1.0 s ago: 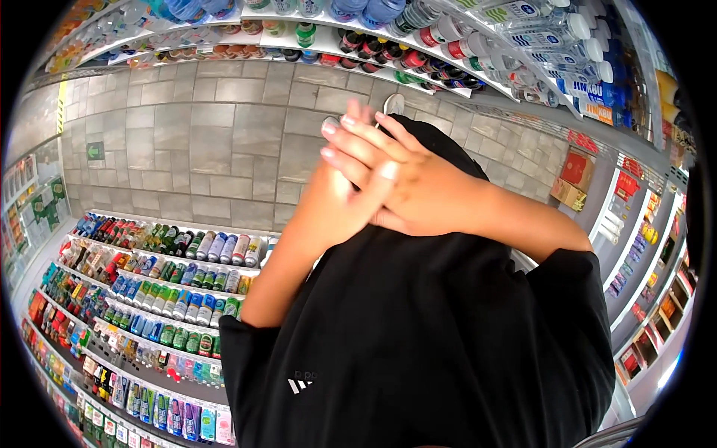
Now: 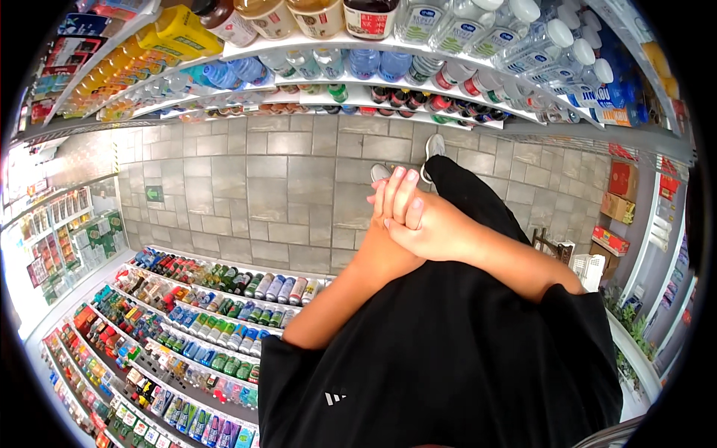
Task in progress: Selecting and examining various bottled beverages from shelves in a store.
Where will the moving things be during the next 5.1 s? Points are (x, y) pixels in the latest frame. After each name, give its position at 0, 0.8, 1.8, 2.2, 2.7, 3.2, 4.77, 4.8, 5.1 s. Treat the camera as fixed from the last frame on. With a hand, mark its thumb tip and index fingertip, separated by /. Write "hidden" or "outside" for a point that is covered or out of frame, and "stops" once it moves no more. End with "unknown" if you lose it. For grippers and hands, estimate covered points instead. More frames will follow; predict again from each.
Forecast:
left hand: (436, 223)/(426, 194) (407, 240)/(407, 206) (416, 243)/(415, 209) (414, 244)/(406, 209) (416, 230)/(410, 202) (416, 223)/(409, 194) (426, 185)/(418, 175) (426, 183)/(419, 172) (431, 171)/(421, 150)
right hand: (394, 220)/(376, 192) (371, 259)/(411, 240) (374, 245)/(412, 241) (380, 245)/(419, 229) (390, 235)/(422, 230) (386, 224)/(411, 216) (397, 167)/(420, 166) (398, 164)/(420, 164) (403, 148)/(414, 147)

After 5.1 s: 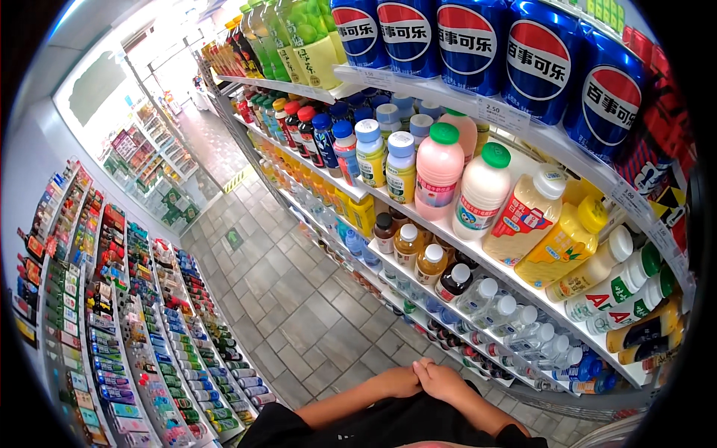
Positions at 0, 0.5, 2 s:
left hand: (426, 387)/(429, 373) (419, 391)/(424, 381) (401, 410)/(409, 400)
right hand: (418, 365)/(425, 369) (407, 369)/(420, 375) (392, 390)/(401, 394)

